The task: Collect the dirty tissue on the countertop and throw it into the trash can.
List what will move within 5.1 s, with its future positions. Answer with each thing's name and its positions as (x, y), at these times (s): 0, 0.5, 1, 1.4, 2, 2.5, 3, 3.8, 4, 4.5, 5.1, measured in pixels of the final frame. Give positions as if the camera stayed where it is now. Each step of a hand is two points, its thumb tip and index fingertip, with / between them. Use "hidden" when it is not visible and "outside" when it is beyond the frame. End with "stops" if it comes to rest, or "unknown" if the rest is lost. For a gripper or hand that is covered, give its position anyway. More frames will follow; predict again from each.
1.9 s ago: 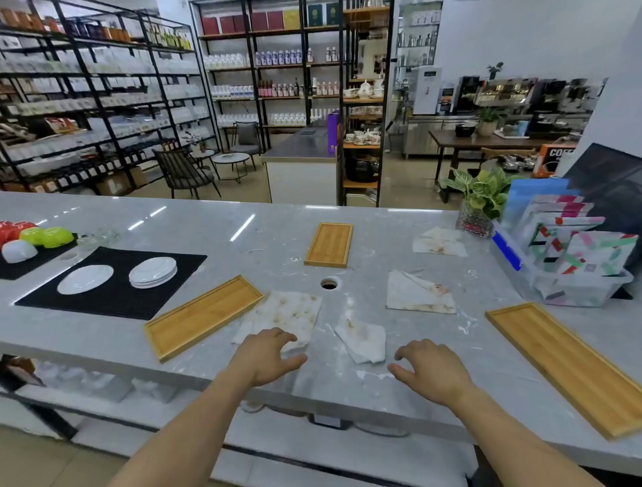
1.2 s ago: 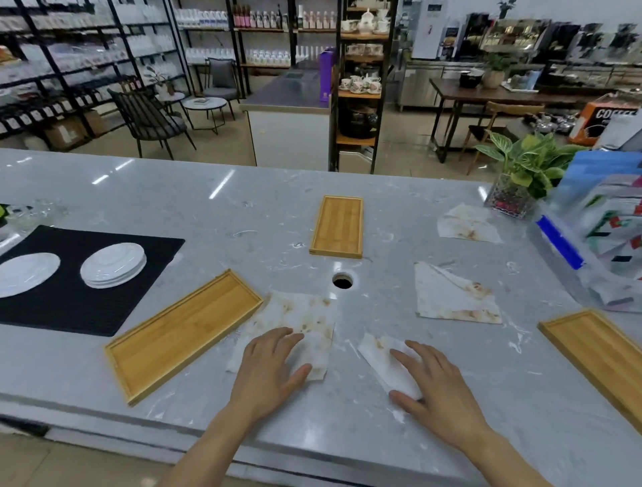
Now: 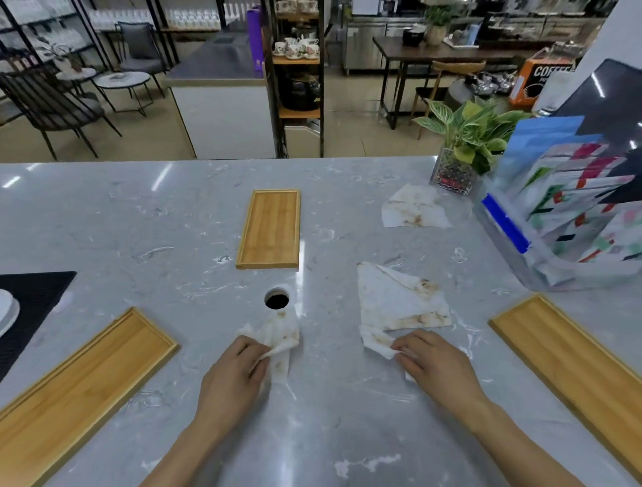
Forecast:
stained white tissue: (276, 336) (345, 245) (377, 203) (370, 221) (360, 251) (350, 281) (325, 361) outside outside hidden hidden
folded white tissue: (381, 343) (393, 280) hidden hidden hidden (461, 345) (492, 413) outside hidden hidden hidden
square stained white tissue: (401, 298) (401, 298) (387, 296) (386, 289) (388, 283) (423, 294) (454, 337) outside outside hidden hidden
creased stained white tissue: (414, 209) (414, 209) (414, 209) (424, 205) (417, 217) (381, 239) (382, 305) outside outside hidden hidden
left hand: (266, 356)/(272, 352) (335, 258)/(335, 256) (372, 206)/(370, 208) (429, 221)/(413, 199) (394, 219)/(403, 222) (365, 255)/(368, 251) (353, 331)/(363, 322) outside outside unknown
right hand: (402, 353)/(397, 346) (416, 288)/(410, 283) (395, 323)/(384, 292) (396, 304)/(387, 293) (403, 294)/(393, 288) (439, 307)/(432, 299) (471, 363)/(465, 352) outside outside unknown

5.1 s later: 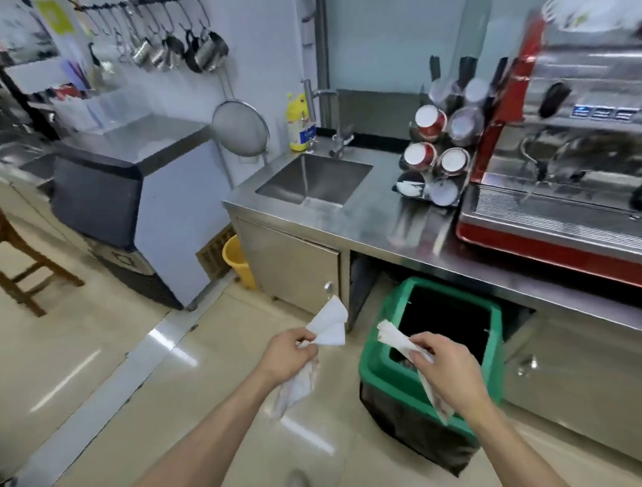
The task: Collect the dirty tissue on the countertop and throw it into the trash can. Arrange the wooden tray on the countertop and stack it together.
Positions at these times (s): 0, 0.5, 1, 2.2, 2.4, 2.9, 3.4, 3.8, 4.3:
stained white tissue: (295, 388) (357, 350) (372, 339) (425, 349) (416, 313) hidden hidden hidden hidden
folded white tissue: (439, 404) (495, 423) (458, 400) hidden hidden hidden hidden hidden hidden
square stained white tissue: (397, 339) (469, 352) (442, 348) (454, 328) (449, 325) hidden hidden hidden hidden
creased stained white tissue: (328, 323) (403, 313) (408, 316) (436, 317) hidden hidden hidden hidden hidden
left hand: (313, 346)/(315, 340) (384, 324)/(386, 322) (394, 321)/(395, 323) (428, 322)/(425, 321) (426, 322)/(420, 318) (421, 305)/(413, 305) (419, 259)/(409, 251) (401, 257)/(384, 238) (325, 318)/(299, 300)
right hand: (410, 349)/(406, 339) (480, 366)/(480, 355) (451, 357)/(452, 349) (457, 335)/(459, 330) (451, 335)/(457, 332) (458, 320)/(461, 322) (474, 264)/(471, 257) (459, 250)/(455, 236) (389, 287)/(381, 272)

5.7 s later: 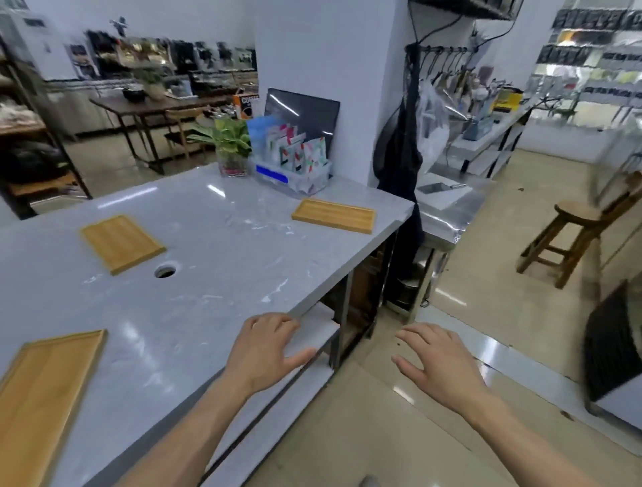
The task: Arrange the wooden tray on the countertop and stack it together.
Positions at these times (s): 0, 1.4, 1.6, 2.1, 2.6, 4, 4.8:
rectangular wooden tray: (42, 402) (42, 402) (42, 402) (30, 418) (96, 377) (210, 284) (201, 275)
left hand: (309, 347)/(295, 326) (113, 428)/(82, 423) (70, 453)/(35, 449) outside (83, 444)/(75, 416) (224, 324)/(208, 295) (126, 263)/(110, 254)
right hand: (391, 352)/(390, 331) (163, 372)/(149, 361) (118, 402)/(96, 385) (51, 459)/(32, 431) (120, 373)/(117, 354) (233, 272)/(217, 260) (169, 239)/(159, 233)

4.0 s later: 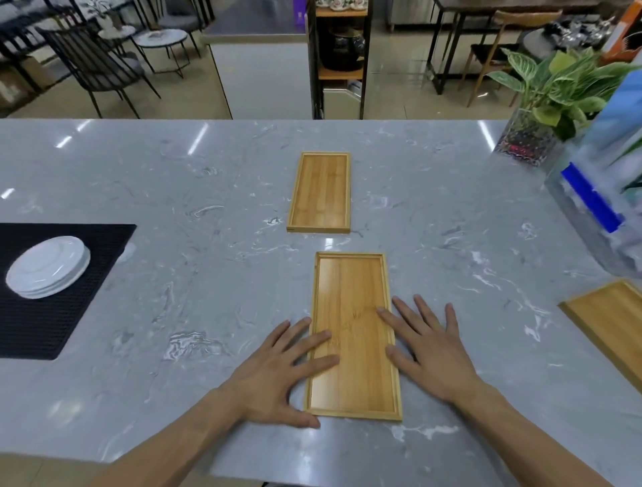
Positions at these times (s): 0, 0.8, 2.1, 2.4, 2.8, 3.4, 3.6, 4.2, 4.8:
rectangular wooden tray: (352, 331) (351, 310) (351, 310) (351, 310) (351, 310) hidden hidden hidden hidden
rectangular wooden tray: (321, 191) (321, 191) (336, 200) (347, 241) (354, 302) (353, 328) (353, 330) (354, 330) (351, 326)
left hand: (321, 416)/(336, 351) (299, 231)/(296, 208) (305, 209)/(305, 196) (313, 251)/(312, 238) (317, 306)/(314, 295) (313, 331)/(312, 318) (313, 331)/(311, 320) (313, 331)/(313, 319) (330, 355)/(324, 325)
right hand: (388, 344)/(384, 306) (355, 229)/(354, 210) (364, 214)/(363, 192) (381, 252)/(379, 225) (391, 315)/(383, 281) (394, 339)/(372, 316) (393, 339)/(373, 316) (393, 338)/(372, 310) (407, 379)/(409, 357)

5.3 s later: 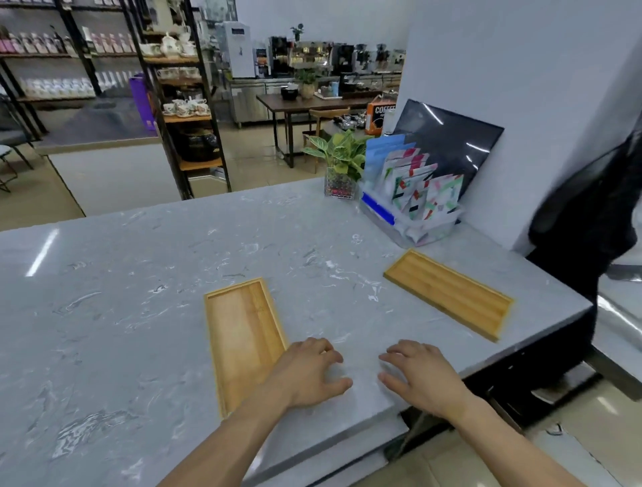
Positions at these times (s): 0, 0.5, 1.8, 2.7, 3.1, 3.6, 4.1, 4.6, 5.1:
rectangular wooden tray: (449, 291) (449, 291) (451, 293) (390, 298) (318, 307) (248, 331) (250, 333) (249, 337) (246, 333)
left hand: (351, 378)/(341, 353) (431, 351)/(410, 329) (433, 301)/(411, 289) (361, 306)/(348, 280) (286, 319)/(271, 292) (211, 341)/(206, 312) (212, 342)/(214, 313) (211, 347)/(217, 317) (224, 359)/(202, 335)
right hand: (380, 373)/(378, 352) (474, 343)/(467, 325) (486, 295)/(470, 280) (420, 299)/(407, 269) (350, 305)/(338, 274) (284, 327)/(271, 296) (283, 330)/(260, 304) (279, 331)/(259, 303) (279, 360)/(281, 319)

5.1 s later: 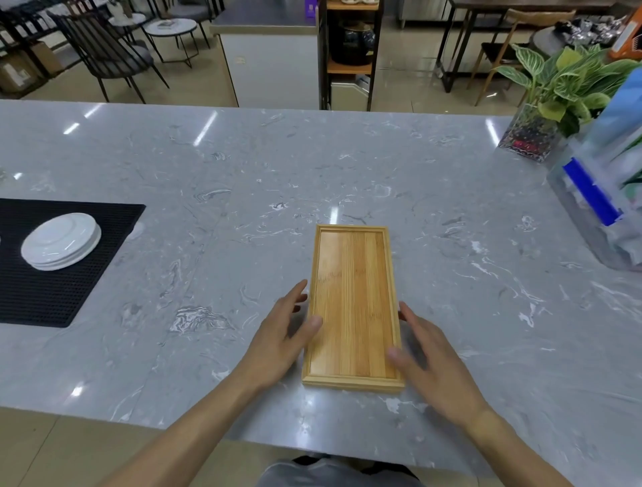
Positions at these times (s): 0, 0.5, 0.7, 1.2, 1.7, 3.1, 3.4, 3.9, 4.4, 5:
rectangular wooden tray: (353, 304) (354, 303) (357, 298) (361, 287) (361, 289) (361, 292) (360, 291) (367, 258) (414, 206) (449, 138)
left hand: (323, 328)/(306, 285) (322, 385)/(308, 333) (324, 381)/(311, 329) (332, 376)/(336, 320) (336, 369)/(343, 334) (331, 279)/(334, 291) (327, 281)/(337, 291) (332, 256)/(334, 254) (381, 204)/(381, 204) (422, 136)/(424, 139)
right hand: (383, 359)/(398, 306) (375, 390)/(395, 338) (378, 383)/(396, 337) (387, 376)/(391, 322) (389, 370)/(385, 332) (378, 295)/(378, 291) (378, 295)/(379, 288) (387, 266)/(390, 254) (453, 196)/(441, 197) (475, 133)/(467, 138)

